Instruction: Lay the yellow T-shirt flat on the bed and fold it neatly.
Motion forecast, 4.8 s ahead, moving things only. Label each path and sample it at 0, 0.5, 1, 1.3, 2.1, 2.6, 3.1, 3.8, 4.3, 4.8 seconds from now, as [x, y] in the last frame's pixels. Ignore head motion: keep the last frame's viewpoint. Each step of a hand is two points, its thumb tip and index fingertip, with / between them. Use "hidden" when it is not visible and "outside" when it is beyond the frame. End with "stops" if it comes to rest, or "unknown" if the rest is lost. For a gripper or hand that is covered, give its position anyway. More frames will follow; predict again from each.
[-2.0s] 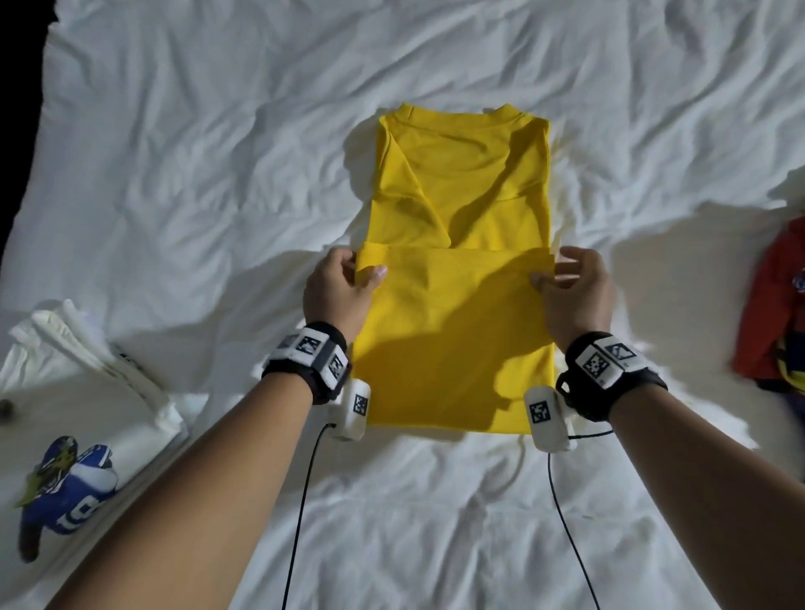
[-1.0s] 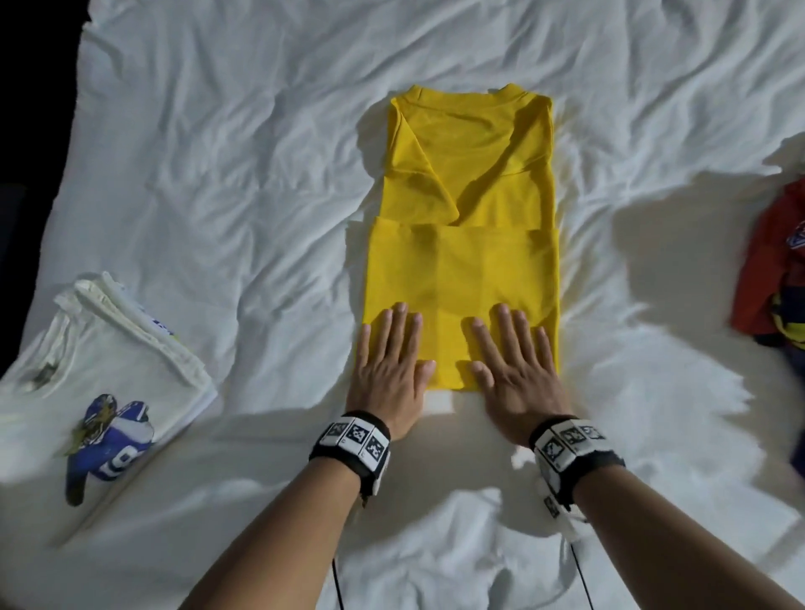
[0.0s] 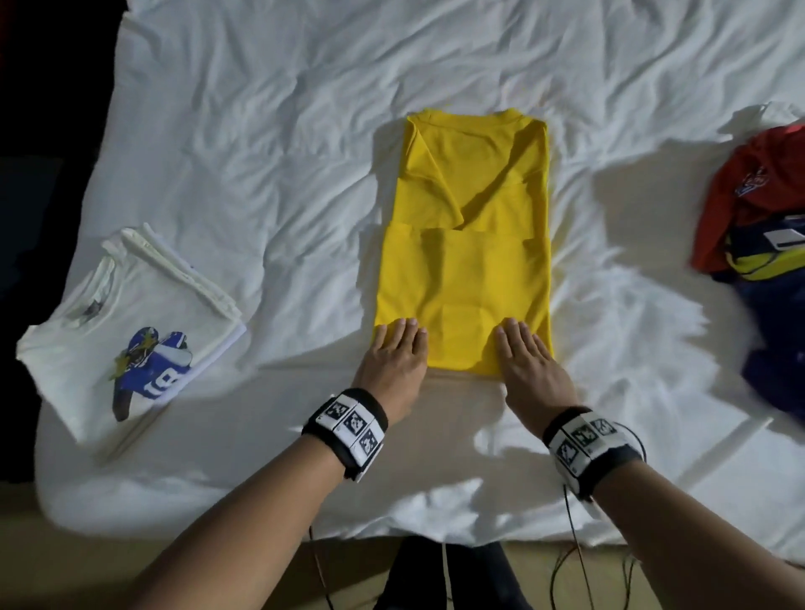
yellow T-shirt: [468, 245] [474, 280] [474, 253] [472, 247] [470, 238] [470, 238] [470, 238] [460, 240] [468, 221] [470, 152]
left hand: [405, 365]/[420, 321] [400, 356]/[396, 360] [404, 213]/[402, 212] [402, 188]/[392, 190] [451, 249]/[447, 209] [437, 206]/[420, 168] [433, 222]/[414, 187] [543, 218]/[514, 232] [553, 228]/[540, 218] [466, 131]/[467, 127]
right hand: [524, 388]/[505, 343] [562, 400]/[540, 378] [557, 231]/[548, 222] [549, 200]/[551, 204] [465, 240]/[473, 210] [509, 202]/[533, 174] [519, 217]/[541, 191] [520, 275]/[536, 281] [523, 268]/[530, 261] [460, 207]/[472, 164]

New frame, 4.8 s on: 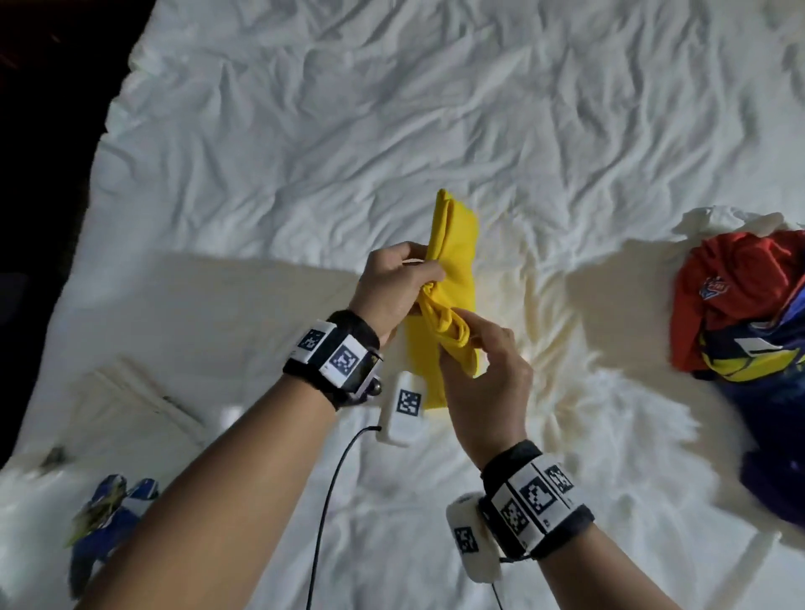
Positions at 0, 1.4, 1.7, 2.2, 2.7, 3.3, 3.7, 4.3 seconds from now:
yellow T-shirt: [449, 296] [355, 396] [350, 396] [352, 397] [352, 397] [352, 400] [269, 413] [59, 499]
left hand: [444, 274]/[444, 271] [273, 355]/[268, 384] [281, 363]/[260, 355] [286, 392]/[257, 362] [286, 420]/[257, 388] [300, 411]/[303, 382] [212, 440]/[200, 402] [5, 565]/outside
right hand: [444, 352]/[452, 313] [406, 347]/[414, 351] [402, 340]/[430, 315] [405, 390]/[431, 353] [402, 410]/[419, 366] [400, 405]/[389, 367] [330, 396]/[302, 356] [105, 449]/[73, 407]

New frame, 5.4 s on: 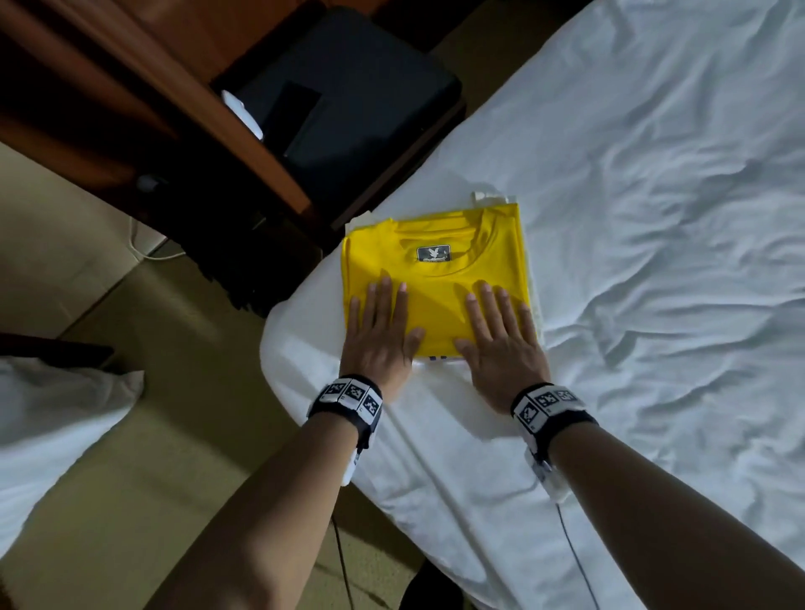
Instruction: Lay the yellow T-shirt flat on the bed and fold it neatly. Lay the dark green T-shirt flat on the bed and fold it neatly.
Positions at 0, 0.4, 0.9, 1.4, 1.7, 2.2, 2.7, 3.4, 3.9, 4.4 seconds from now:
left hand: [419, 327]/[399, 289] [476, 354]/[471, 312] outside unknown
right hand: [462, 338]/[472, 297] [554, 370]/[564, 332] outside outside outside unknown

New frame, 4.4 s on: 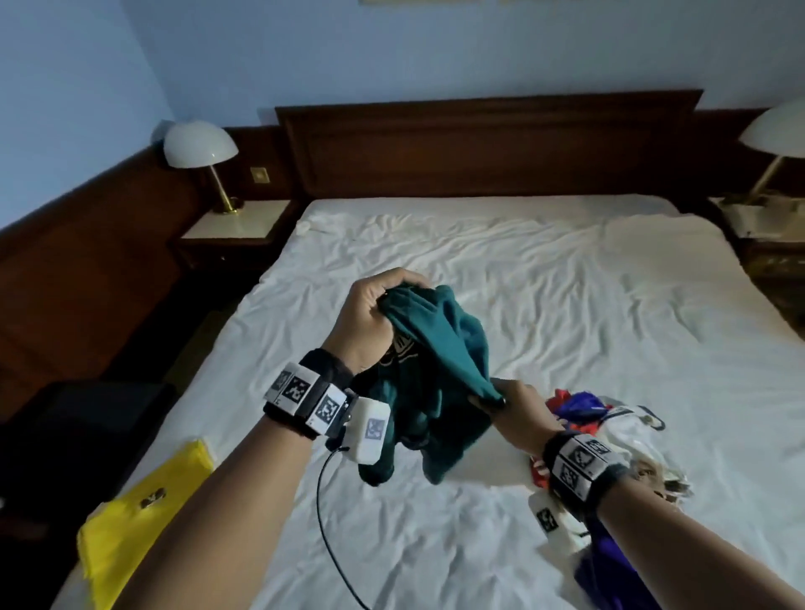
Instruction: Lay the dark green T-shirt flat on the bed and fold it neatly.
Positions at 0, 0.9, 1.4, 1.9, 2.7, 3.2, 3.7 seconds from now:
dark green T-shirt with black sleeves: [428, 375] [416, 438] [411, 423] [436, 446] [426, 427] stops
left hand: [392, 314]/[432, 292] [408, 371]/[416, 371] [379, 357]/[404, 344] [431, 378]/[436, 366] [401, 361]/[389, 368] [435, 330]/[429, 347] [410, 382]/[390, 389]
right hand: [477, 399]/[481, 405] [478, 389]/[453, 354] [441, 388]/[451, 404] [439, 339]/[423, 336] [460, 334]/[457, 347] [457, 317]/[458, 328] [502, 342]/[488, 348]

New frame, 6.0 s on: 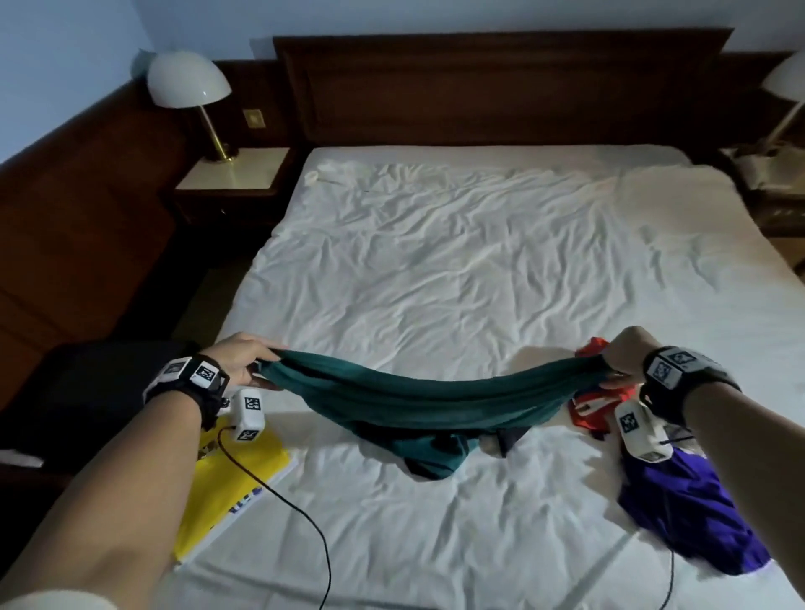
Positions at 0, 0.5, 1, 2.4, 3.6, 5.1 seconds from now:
dark green T-shirt with black sleeves: [430, 409] [433, 396] [452, 240] [441, 415] [436, 429] [436, 429]
left hand: [270, 364]/[289, 359] [315, 315]/[308, 321] [295, 96]/[309, 83] [262, 568]/[267, 544] [401, 536]/[394, 503] [430, 460]/[419, 430]
right hand: [583, 345]/[598, 358] [560, 299]/[554, 300] [629, 63]/[619, 74] [594, 593]/[598, 586] [458, 547]/[462, 514] [458, 466]/[463, 439]

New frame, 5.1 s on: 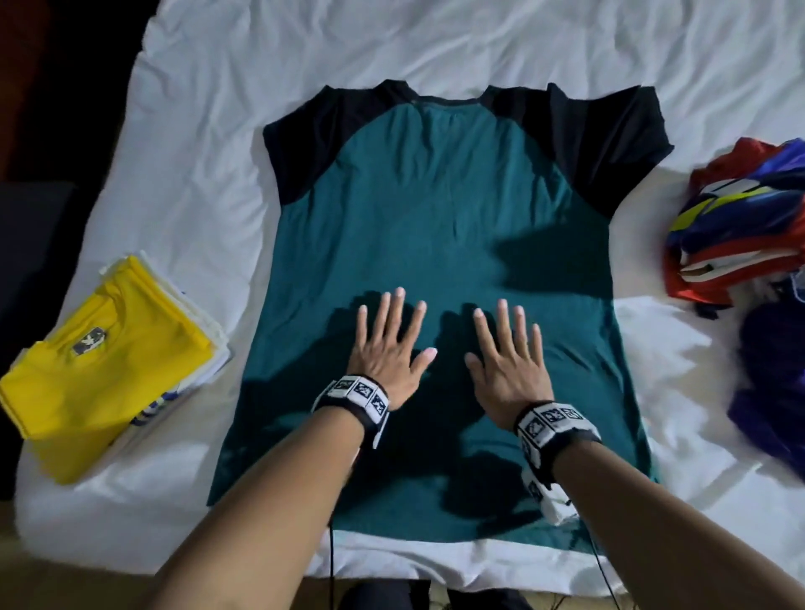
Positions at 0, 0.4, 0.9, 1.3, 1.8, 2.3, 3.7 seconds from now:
dark green T-shirt with black sleeves: [447, 308] [447, 308] [447, 308] [447, 308] [447, 308] [447, 308] [407, 258]
left hand: [428, 349]/[414, 304] [334, 302]/[306, 274] [373, 258]/[352, 225] [421, 228]/[416, 192] [434, 188]/[429, 154] [432, 168]/[409, 140] [528, 182]/[513, 151]
right hand: [471, 357]/[482, 317] [539, 313]/[569, 291] [514, 264]/[535, 237] [444, 234]/[448, 200] [452, 190]/[458, 160] [476, 172]/[492, 146] [698, 168]/[692, 177]

